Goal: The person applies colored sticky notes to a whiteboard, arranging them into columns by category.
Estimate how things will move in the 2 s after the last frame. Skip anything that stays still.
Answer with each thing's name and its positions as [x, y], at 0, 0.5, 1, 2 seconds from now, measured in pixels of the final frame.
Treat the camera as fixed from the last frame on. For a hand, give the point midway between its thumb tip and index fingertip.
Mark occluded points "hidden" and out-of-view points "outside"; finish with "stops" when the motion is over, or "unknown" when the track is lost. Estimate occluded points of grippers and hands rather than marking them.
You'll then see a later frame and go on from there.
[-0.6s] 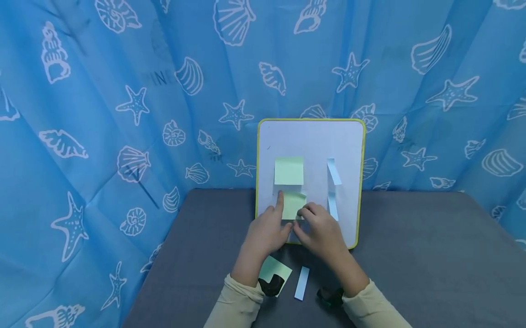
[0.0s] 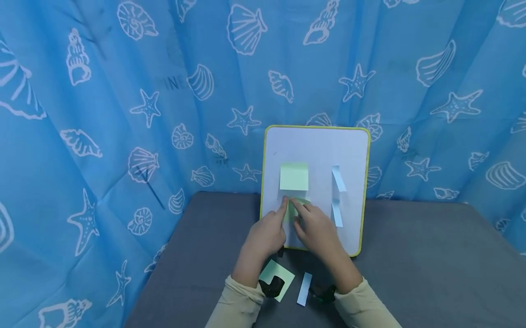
right hand: [298, 210] [296, 210] [298, 211] [309, 210]

